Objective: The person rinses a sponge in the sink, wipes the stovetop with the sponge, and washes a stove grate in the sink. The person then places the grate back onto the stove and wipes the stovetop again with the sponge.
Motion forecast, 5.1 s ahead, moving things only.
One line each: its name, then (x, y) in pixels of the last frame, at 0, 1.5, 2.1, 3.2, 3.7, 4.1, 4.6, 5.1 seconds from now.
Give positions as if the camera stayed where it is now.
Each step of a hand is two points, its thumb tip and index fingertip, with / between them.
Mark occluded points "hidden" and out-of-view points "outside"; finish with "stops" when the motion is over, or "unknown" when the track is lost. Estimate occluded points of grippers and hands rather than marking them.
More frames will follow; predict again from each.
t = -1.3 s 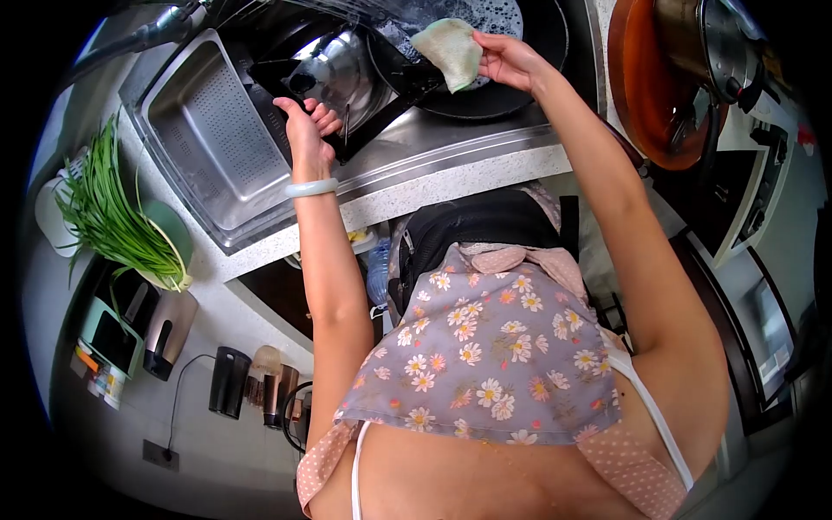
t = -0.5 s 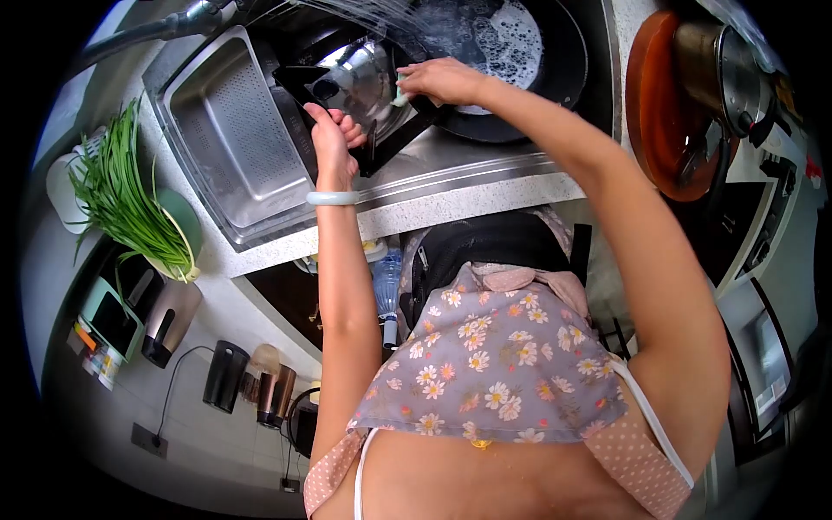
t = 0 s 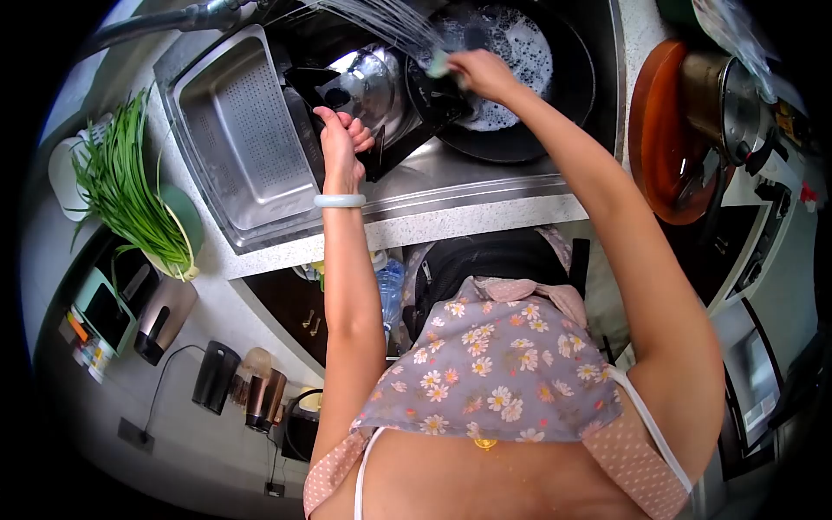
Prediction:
pale green sponge cloth: (442, 65) (458, 97) stops
black square stove grate: (373, 99) (353, 41) (443, 5) (422, 47) outside outside (325, 30) (318, 52)
left hand: (314, 105)/(345, 125) (324, 65)/(337, 63) (361, 10)/outside (307, 28)/(322, 1) (312, 19)/outside outside (173, 115)/(189, 65) (215, 179)/(245, 109)
right hand: (461, 68)/(450, 61) outside outside (550, 23)/(539, 28) (602, 19)/(583, 8) (570, 29)/(543, 14) (440, 18)/(430, 6) (430, 5)/(411, 0)

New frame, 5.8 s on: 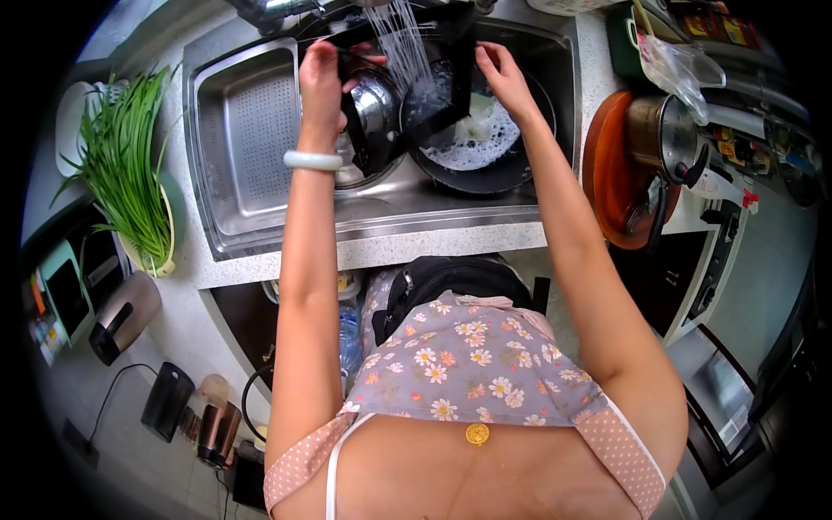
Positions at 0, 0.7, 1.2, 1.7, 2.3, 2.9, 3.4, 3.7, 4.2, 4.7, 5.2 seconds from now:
black square stove grate: (402, 78) (474, 44) (496, 49) (429, 54) (473, 33) (440, 27) (429, 50) (384, 78) (409, 127) (516, 158) (614, 210)
left hand: (321, 41)/(348, 43) (391, 27)/(415, 34) (360, 24)/(409, 30) (334, 10)/(358, 19) (353, 15)/(363, 1) outside (350, 26)/(367, 15) (303, 109)/(307, 85) (382, 252)/(346, 208) (458, 267)/(442, 220) (559, 265)/(553, 247)
right hand: (480, 53)/(484, 54) (563, 60)/(539, 53) (602, 69)/(576, 57) (524, 80)/(497, 68) (562, 73)/(535, 58) (504, 75)/(489, 62) (476, 79)/(466, 73) (434, 84)/(425, 80) (441, 108)/(429, 106) (523, 147)/(509, 151) (647, 187)/(641, 179)

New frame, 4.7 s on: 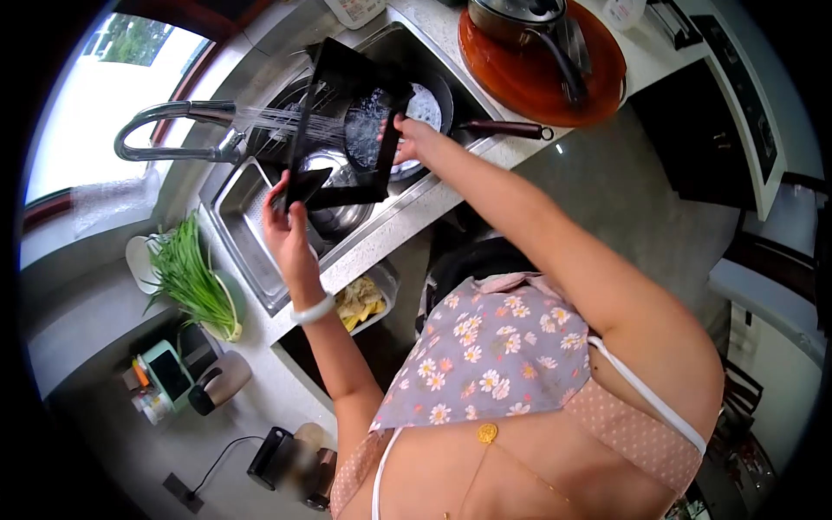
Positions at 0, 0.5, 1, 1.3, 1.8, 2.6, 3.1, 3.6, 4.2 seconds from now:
black square stove grate: (347, 127) (439, 87) (735, 97) (751, 102) (776, 135) (766, 136) stops
left hand: (297, 205)/(286, 189) (338, 157)/(362, 153) (726, 84)/(710, 85) (746, 72)/(732, 72) (772, 103)/(767, 109) (762, 120)/(760, 125) (758, 119)/(758, 124) (759, 120)/(758, 124) (760, 118)/(756, 116)
right hand: (395, 115)/(382, 126) (479, 48)/(474, 49) (745, 102)/(739, 102) (758, 120)/(753, 118) (783, 155)/(778, 153) (772, 153)/(768, 156) stops

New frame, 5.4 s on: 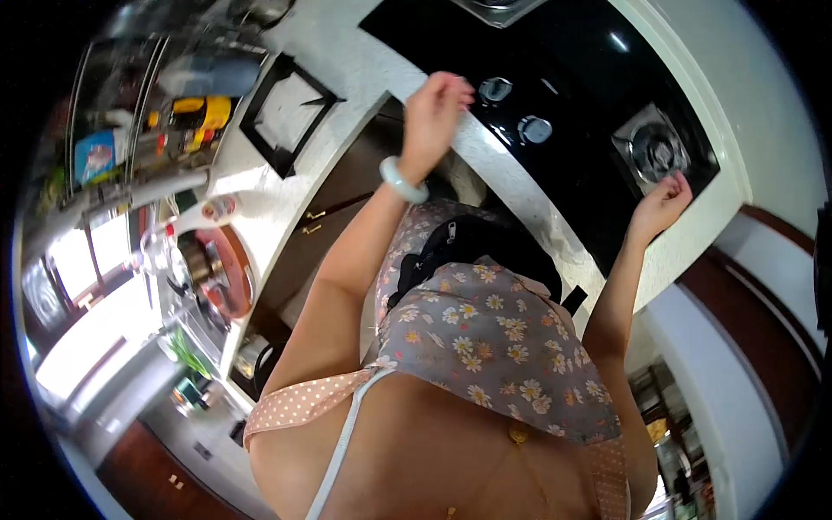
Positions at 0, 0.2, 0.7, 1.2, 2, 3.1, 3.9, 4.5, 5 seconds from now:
black square stove grate: (290, 113) (290, 113) (291, 113) (257, 126) (243, 119) (257, 106) outside stops
left hand: (456, 87)/(464, 92) (283, 140)/(288, 139) (267, 147)/(277, 149) (239, 164)/(246, 157) (219, 162)/(227, 155) (218, 152)/(223, 149) outside outside outside
right hand: (667, 176)/(673, 172) (540, 104)/(538, 94) (313, 73)/(327, 66) (299, 88)/(307, 87) (299, 92)/(307, 90) (319, 77)/(326, 74) (532, 14)/(536, 26) (529, 24)/(533, 30) (522, 16)/(528, 25)

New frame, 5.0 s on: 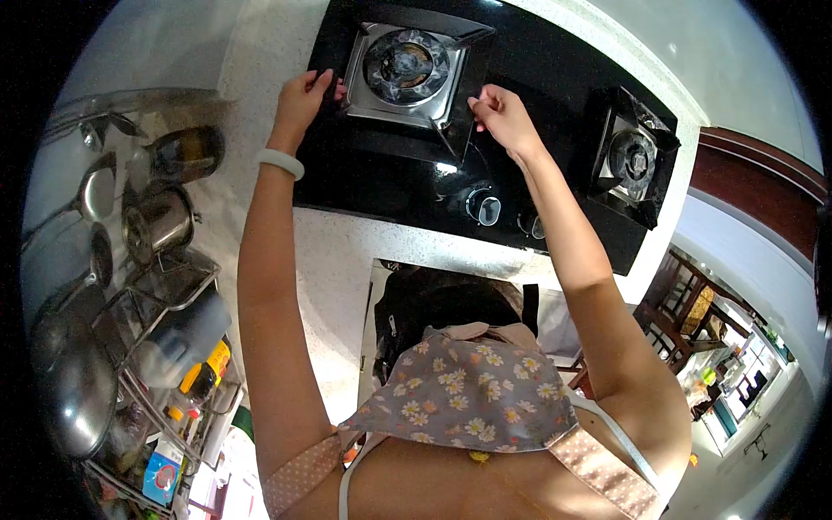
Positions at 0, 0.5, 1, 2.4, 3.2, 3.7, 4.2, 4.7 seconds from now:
left hand: (332, 71)/(335, 83) (328, 65)/(334, 73) (333, 63)/(340, 76) (335, 56)/(324, 76) (333, 58)/(335, 77) (281, 78)/(290, 76) (290, 360)/(300, 363) (325, 403)/(333, 405)
right hand: (467, 100)/(483, 114) (464, 92)/(475, 106) (474, 84)/(484, 97) (479, 78)/(487, 94) (474, 88)/(478, 103) (478, 85)/(478, 101) (386, 215)/(382, 213) (410, 357)/(407, 348)

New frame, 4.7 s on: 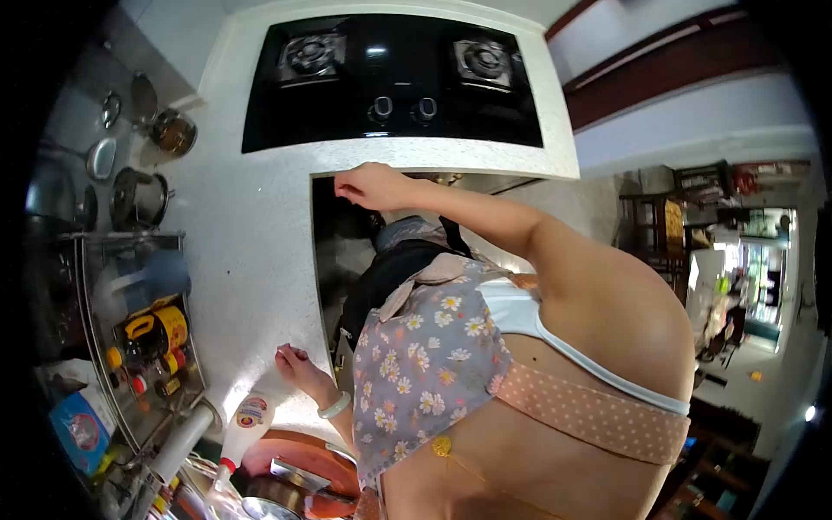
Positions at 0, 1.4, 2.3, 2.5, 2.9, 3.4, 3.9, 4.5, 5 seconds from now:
pale green sponge cloth: hidden hidden (324, 516) outside outside outside outside stops
left hand: (281, 347)/(291, 350) outside outside outside outside outside outside outside outside
right hand: (344, 194)/(341, 192) outside (323, 519)/(317, 516) outside outside outside outside outside outside

